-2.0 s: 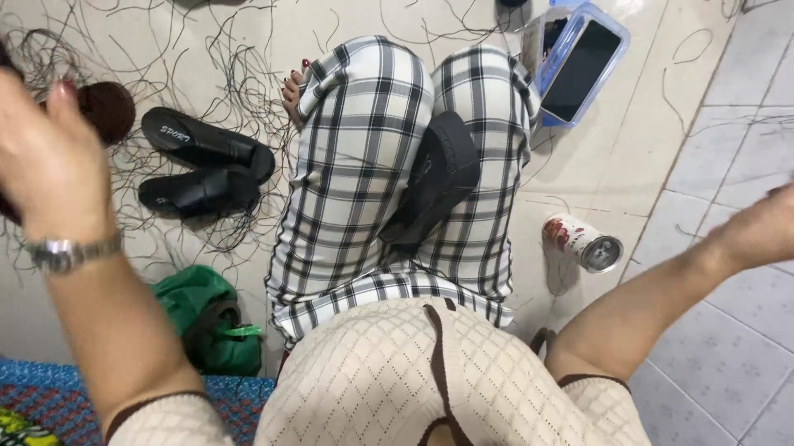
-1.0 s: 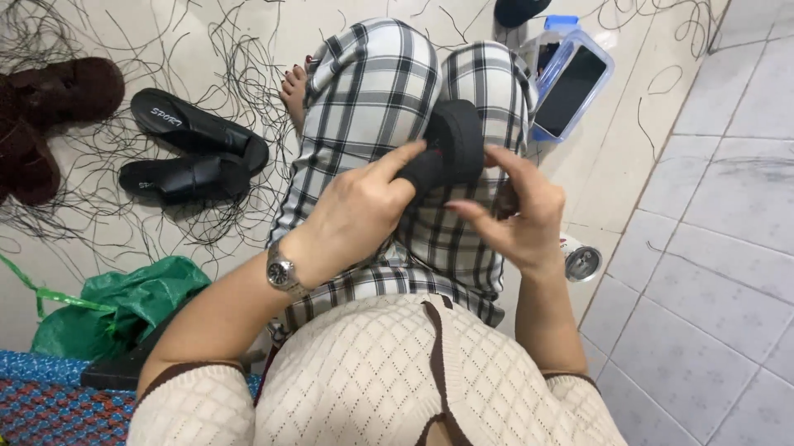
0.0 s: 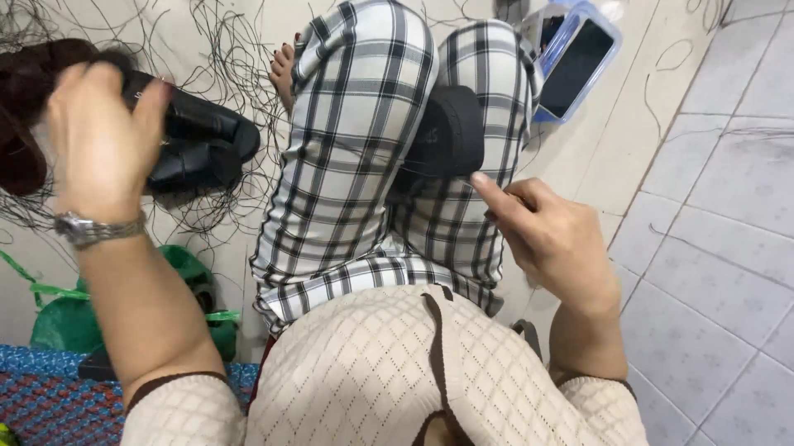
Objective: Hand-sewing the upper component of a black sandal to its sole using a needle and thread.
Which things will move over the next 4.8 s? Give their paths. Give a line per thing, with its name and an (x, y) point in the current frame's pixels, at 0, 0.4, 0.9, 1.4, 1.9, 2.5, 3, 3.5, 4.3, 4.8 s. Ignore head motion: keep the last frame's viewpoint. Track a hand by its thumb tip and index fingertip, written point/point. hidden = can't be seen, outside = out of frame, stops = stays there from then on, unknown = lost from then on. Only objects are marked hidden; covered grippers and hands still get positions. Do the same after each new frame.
sewing awl with handle: (506, 201) (499, 191) (485, 185) (480, 181) (475, 178) (476, 189) (472, 185) (509, 210) (521, 207) (528, 205)
black sewing thread: (347, 149) hidden hidden hidden hidden (431, 198) (447, 181) (463, 193) (428, 197) (402, 182)
left hand: (169, 108)/(138, 103) (436, 147)/(410, 116) (455, 141)/(432, 110) (459, 145)/(431, 111) (463, 145)/(435, 103) (420, 206)/(391, 207) (425, 198)/(432, 186) (435, 180)/(432, 169) (416, 196)/(395, 212) (426, 174)/(399, 177)
right hand: (500, 209)/(477, 185) (504, 195)/(470, 171) (494, 191)/(471, 171) (489, 187)/(468, 171) (471, 191)/(470, 170) (475, 196)/(480, 182) (491, 200)/(476, 185) (475, 205)/(479, 204) (447, 206)/(442, 197) (498, 189)/(523, 178)

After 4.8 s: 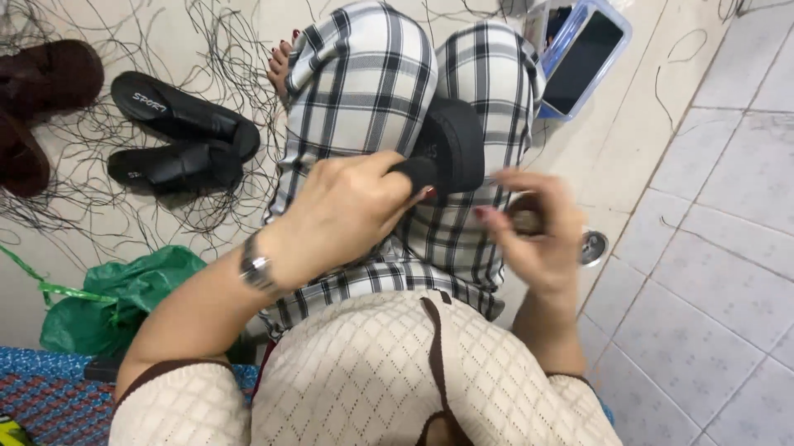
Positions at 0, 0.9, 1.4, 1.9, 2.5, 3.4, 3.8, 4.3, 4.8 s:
black sandal: (447, 146) (447, 146) (449, 157) (448, 158) (453, 155) (450, 155) (453, 157) (453, 162) (441, 159)
sewing awl with handle: (524, 221) (505, 208) (507, 213) (488, 199) (481, 211) (491, 224) (503, 237) (516, 236) (675, 267)
black sewing thread: (396, 193) (360, 169) hidden hidden hidden (454, 208) (458, 217) (465, 225) (504, 209)
left hand: (419, 189)/(392, 191) (157, 98)/(101, 83) (442, 135)/(413, 144) (442, 134)/(397, 146) (440, 179)/(419, 166) (426, 221)/(436, 204) (435, 203)/(434, 184) (434, 207)/(425, 196) (164, 113)/(147, 121)
right hand: (493, 203)/(518, 192) (504, 206)/(475, 188) (518, 226)/(475, 185) (484, 206)/(471, 188) (471, 224)/(466, 201) (520, 248)/(489, 220) (466, 243)/(474, 236) (488, 257)/(493, 260) (659, 225)/(691, 244)

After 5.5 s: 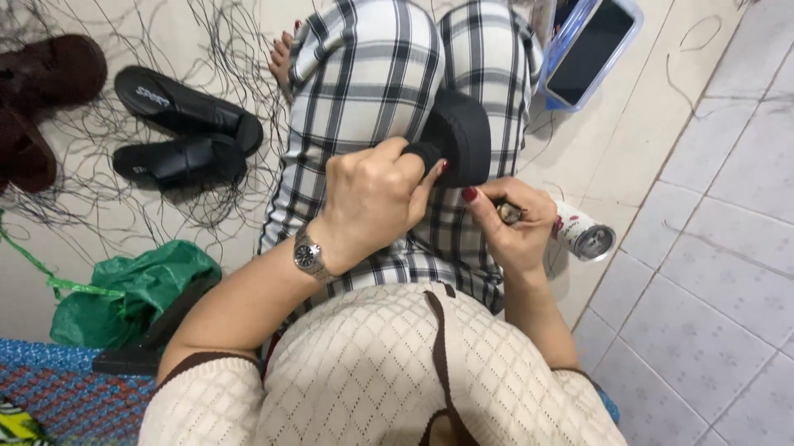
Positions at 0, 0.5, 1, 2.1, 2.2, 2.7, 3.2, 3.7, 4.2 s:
black sandal: (454, 139) (444, 144) (453, 146) (440, 162) (440, 162) (440, 162) (452, 159) (443, 156) (443, 156)
sewing awl with handle: (506, 212) (514, 205) (515, 210) (484, 226) (481, 223) (469, 211) (501, 241) (483, 243) (732, 238)
black sewing thread: (405, 172) (354, 159) hidden hidden hidden (443, 206) (461, 224) (431, 230) (369, 168)
left hand: (441, 169)/(407, 185) (159, 75)/(138, 75) (468, 169)/(416, 143) (439, 219)/(395, 198) (425, 233)/(385, 235) (426, 227)/(430, 208) (436, 207)/(438, 183) (415, 234)/(409, 229) (265, 165)/(260, 168)
right hand: (464, 192)/(463, 201) (513, 210)/(483, 189) (535, 225)/(479, 181) (477, 233)/(466, 210) (474, 244)/(464, 222) (484, 227)/(474, 213) (467, 247)/(474, 242) (453, 250)/(442, 230) (731, 219)/(736, 197)

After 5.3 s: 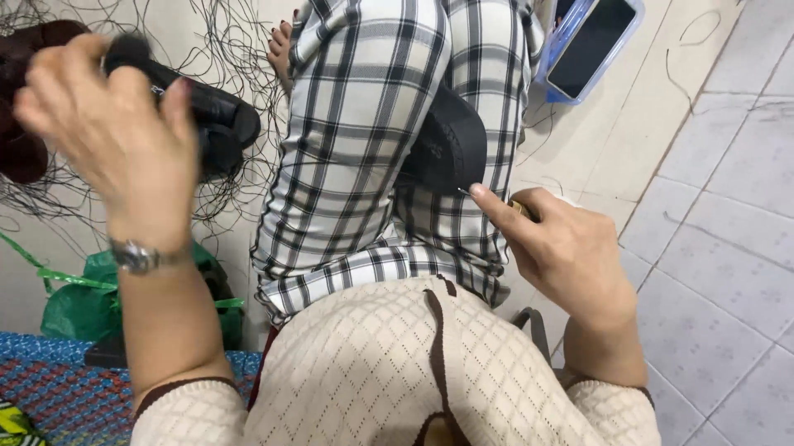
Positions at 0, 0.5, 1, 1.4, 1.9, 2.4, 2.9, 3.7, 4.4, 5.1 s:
sewing awl with handle: (511, 207) (513, 213) (496, 195) (474, 194) (474, 211) (467, 213) (463, 209) (536, 231) (509, 207) (480, 181)
black sewing thread: (360, 161) hidden hidden hidden (445, 230) (441, 241) (439, 212) (475, 223) (360, 162) hidden
left hand: (189, 72)/(143, 92) (455, 122)/(429, 137) (441, 113)/(426, 135) (452, 168)/(412, 145) (424, 265)/(424, 257) (422, 260)/(420, 242) (421, 245)/(428, 225) (435, 212)/(429, 205) (248, 143)/(238, 155) (430, 200)/(406, 208)
right hand: (518, 205)/(476, 188) (524, 238)/(480, 184) (493, 199)/(475, 185) (470, 209)/(469, 189) (487, 221)/(482, 212) (479, 228)/(475, 219) (479, 225)/(465, 211) (506, 246)/(507, 247) (604, 226)/(610, 218) (446, 167)/(463, 124)

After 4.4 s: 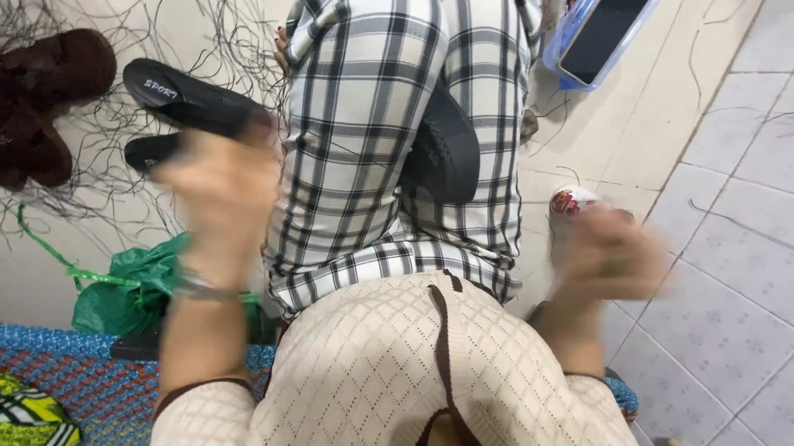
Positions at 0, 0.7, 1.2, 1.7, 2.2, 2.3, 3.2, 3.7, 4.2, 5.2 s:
black sandal: (442, 146) (440, 124) (443, 137) (441, 136) (449, 136) (451, 137) (458, 132) (448, 146) stops
sewing awl with handle: (514, 197) (482, 170) (506, 211) (507, 210) (508, 208) (510, 210) (476, 188) (474, 211) (496, 221) (513, 252)
black sewing thread: (360, 155) hidden hidden (366, 155) hidden hidden hidden (443, 225) (460, 214) (469, 228)
left hand: (247, 140)/(239, 152) (432, 192)/(409, 200) (435, 174)/(405, 198) (221, 101)/(166, 112) (448, 147)/(406, 156) (442, 123)/(407, 151) (440, 134)/(425, 132) (421, 251)/(411, 245) (432, 226)/(436, 212) (439, 206)/(437, 197)
right hand: (618, 214)/(624, 206) (446, 157)/(462, 111) (462, 191)/(462, 199) (504, 252)/(476, 231) (517, 212)/(470, 184) (516, 218)/(474, 183) (474, 203)/(467, 182) (486, 227)/(482, 212) (522, 248)/(498, 224) (475, 245)/(479, 246)

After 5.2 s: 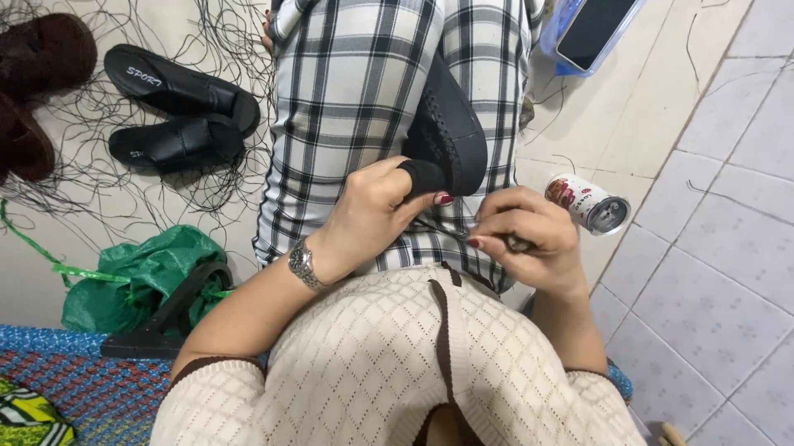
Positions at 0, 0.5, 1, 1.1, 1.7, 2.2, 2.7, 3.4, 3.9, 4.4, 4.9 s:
sewing awl with handle: (509, 240) (496, 231) (778, 228) (655, 210) (508, 240) (504, 204) (507, 205) (486, 188) (493, 218) (467, 207) (522, 239)
black sewing thread: (464, 217) (437, 219) (521, 192) (509, 196) (446, 216) (352, 161) hidden hidden hidden (433, 215) (467, 218)
left hand: (433, 195)/(432, 185) (419, 200)/(410, 204) (174, 112)/(144, 122) (292, 159)/(292, 141) (432, 202)/(394, 209) (261, 98)/(220, 97) (455, 125)/(408, 151) (462, 146)/(399, 149) (426, 225)/(394, 233) (417, 212)/(419, 194) (430, 201)/(422, 184)
right hand: (471, 234)/(475, 235) (469, 231)/(457, 219) (772, 187)/(771, 182) (647, 190)/(665, 162) (454, 233)/(451, 230) (511, 200)/(470, 186) (512, 219)/(475, 180) (484, 199)/(471, 185) (490, 232)/(483, 219) (479, 216)/(471, 207) (479, 239)/(483, 235)

